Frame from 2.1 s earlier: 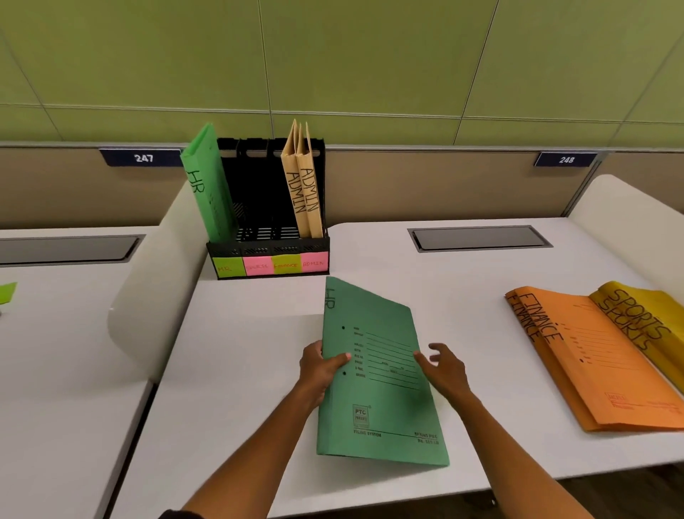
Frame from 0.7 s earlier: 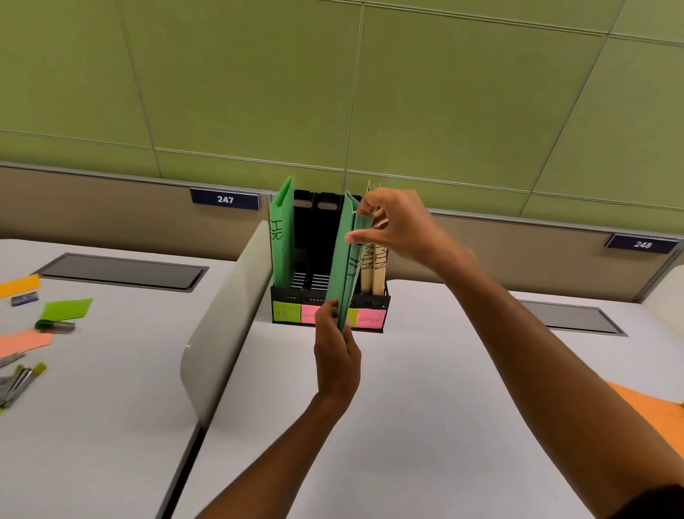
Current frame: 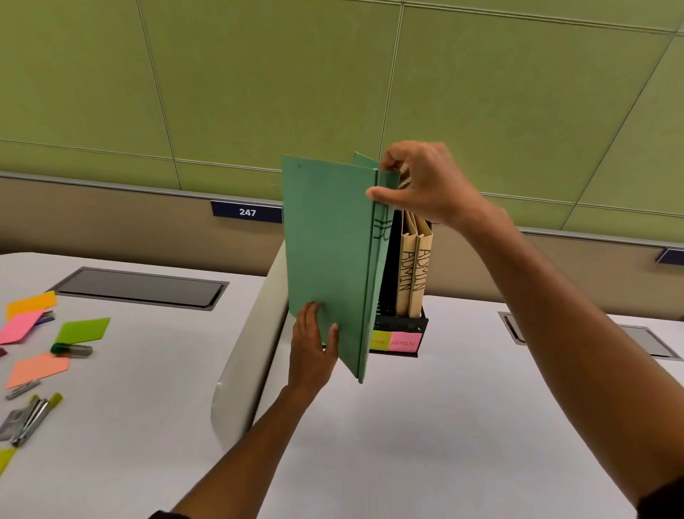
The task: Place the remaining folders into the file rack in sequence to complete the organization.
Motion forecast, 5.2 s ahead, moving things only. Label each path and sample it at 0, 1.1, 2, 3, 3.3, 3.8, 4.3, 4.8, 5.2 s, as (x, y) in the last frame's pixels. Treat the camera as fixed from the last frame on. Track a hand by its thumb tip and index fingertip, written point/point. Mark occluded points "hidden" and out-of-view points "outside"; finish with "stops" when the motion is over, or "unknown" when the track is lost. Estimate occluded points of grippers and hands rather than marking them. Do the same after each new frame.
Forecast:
pale green HR folder: (337, 257) (342, 211) (327, 252) stops
left hand: (334, 323)/(318, 303) (307, 335)/(309, 313) (309, 333)/(311, 314) (366, 371)/(346, 337) (415, 401)/(394, 361) (529, 453)/(503, 400) outside/(649, 461) outside outside
right hand: (368, 193)/(382, 175) (348, 150)/(364, 143) (315, 231)/(330, 227) (392, 346)/(415, 313) (446, 400)/(475, 367) (580, 479)/(627, 454) outside outside outside

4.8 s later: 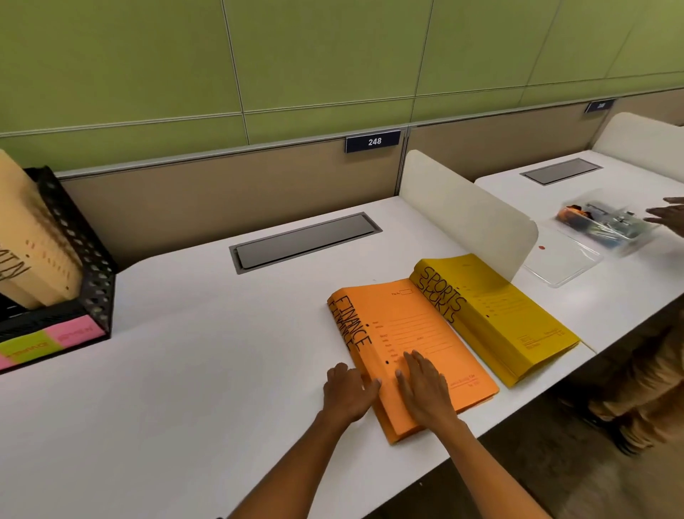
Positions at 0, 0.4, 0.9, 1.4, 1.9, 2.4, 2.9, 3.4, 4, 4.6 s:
orange FINANCE folder: (411, 348) (412, 347) (416, 332) (327, 289) (180, 304) (23, 343) outside outside outside outside
left hand: (380, 378)/(364, 376) (389, 372)/(378, 376) (382, 345)/(384, 338) (311, 328)/(312, 317) (176, 373)/(174, 397) outside/(17, 412) outside outside outside outside
right hand: (399, 371)/(407, 352) (405, 376)/(402, 358) (386, 322)/(384, 302) (272, 224)/(291, 182) (83, 238)/(124, 220) outside outside outside outside outside

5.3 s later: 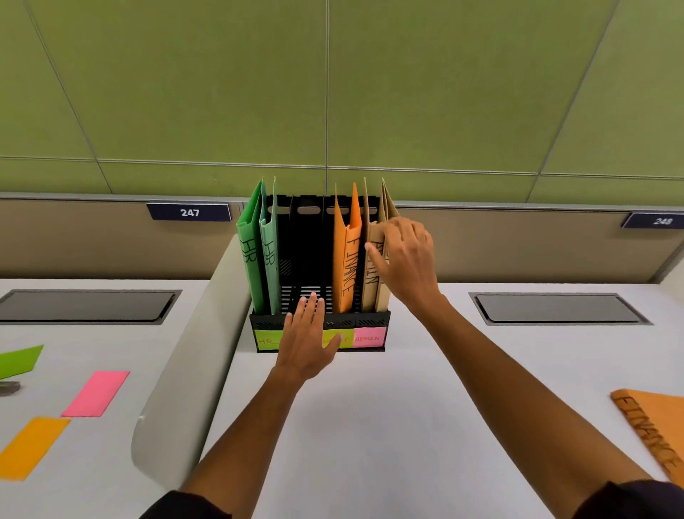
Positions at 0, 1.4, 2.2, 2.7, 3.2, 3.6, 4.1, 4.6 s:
orange FINANCE folder: (654, 428) (654, 428) (670, 498) (672, 504) (599, 456) (552, 425) (475, 386) (420, 359)
left hand: (340, 332)/(319, 297) outside/(626, 413) outside/(678, 455) outside outside/(674, 435) (641, 429)/(610, 404) (504, 386)/(493, 370) (415, 355)/(414, 351)
right hand: (371, 244)/(382, 230) outside outside outside outside (640, 375)/(630, 326) (493, 309)/(505, 286) (396, 282)/(418, 262)

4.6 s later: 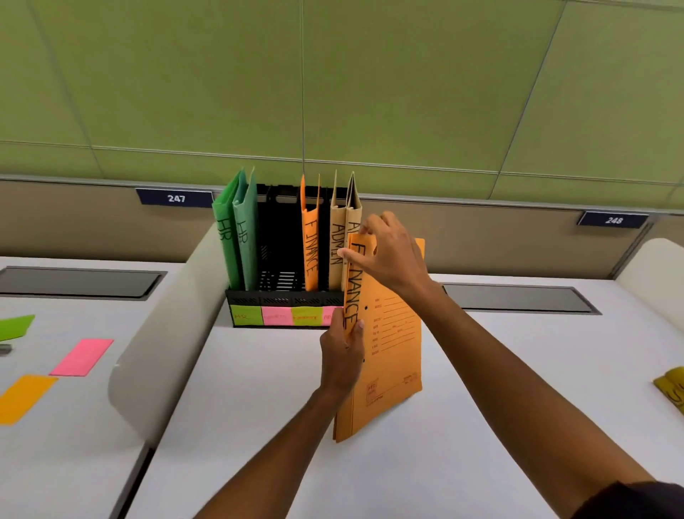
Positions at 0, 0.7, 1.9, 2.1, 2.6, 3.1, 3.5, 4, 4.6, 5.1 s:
orange FINANCE folder: (383, 337) (356, 327) (302, 261) (295, 230) (321, 198) (314, 197) (311, 220) (310, 232) (311, 241) (311, 241)
left hand: (359, 318)/(359, 315) (342, 311)/(341, 300) (299, 332)/(291, 320) (284, 328)/(274, 316) (309, 288)/(304, 265) (307, 284)/(295, 257) (308, 293)/(295, 273) (312, 293)/(292, 272) (350, 331)/(327, 299) (439, 395)/(416, 349)
right hand: (340, 251)/(362, 236) (321, 247)/(334, 228) (303, 163)/(303, 154) (291, 142)/(295, 134) (307, 131)/(315, 120) (299, 150)/(306, 137) (297, 193)/(303, 178) (303, 228)/(309, 189) (377, 312)/(397, 281) (470, 395)/(499, 361)

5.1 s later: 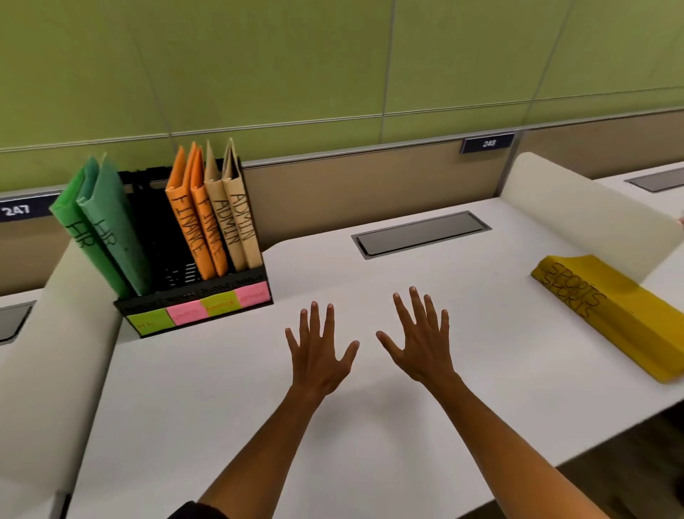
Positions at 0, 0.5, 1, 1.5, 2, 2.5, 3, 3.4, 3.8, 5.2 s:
yellow SPORTS folder: (618, 308) (618, 308) (618, 308) (618, 308) (624, 318) (612, 319) (614, 307) (581, 303) (528, 321) (193, 299)
left hand: (355, 341)/(327, 305) (471, 374)/(436, 334) (554, 361)/(516, 323) (583, 320)/(547, 292) (622, 296)/(595, 311) (628, 299)/(598, 305) (624, 286)/(607, 289) (600, 290)/(577, 291) (569, 330)/(538, 330) (198, 359)/(173, 357)
right hand: (381, 332)/(401, 295) (513, 364)/(527, 322) (585, 349)/(600, 313) (600, 310)/(615, 287) (616, 278)/(605, 267) (603, 279)/(588, 269) (583, 251)/(571, 240) (555, 234)/(539, 217) (511, 242)/(500, 229) (137, 243)/(140, 229)

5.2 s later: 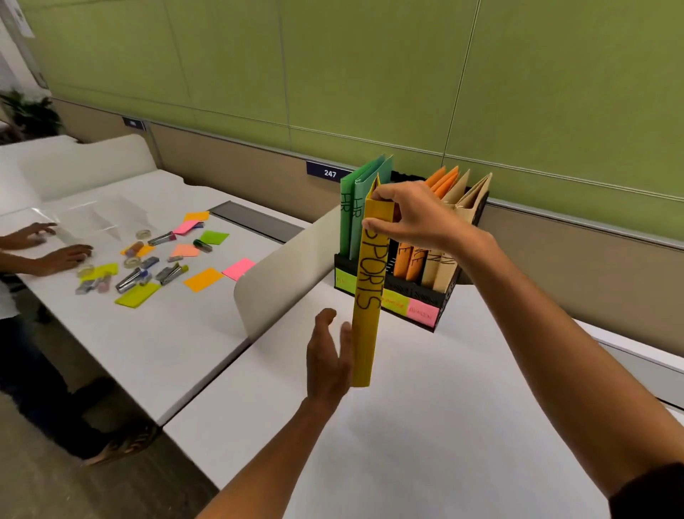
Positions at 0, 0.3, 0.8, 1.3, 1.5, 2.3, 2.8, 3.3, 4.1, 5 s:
yellow SPORTS folder: (370, 280) (370, 240) (381, 162) (391, 179) (392, 194) (389, 215) (389, 215) (389, 215) hidden hidden
left hand: (346, 323)/(335, 310) (341, 321)/(337, 305) (341, 284)/(346, 265) (349, 284)/(355, 259) (350, 286)/(356, 259) (358, 281)/(355, 253) (379, 311)/(381, 279) (451, 383)/(451, 334) outside outside
right hand: (360, 221)/(368, 213) (366, 184)/(372, 178) (379, 106)/(393, 96) (388, 149)/(400, 140) (387, 172)/(397, 162) (385, 215)/(401, 195) (409, 309)/(445, 288) (487, 396)/(544, 378) outside outside

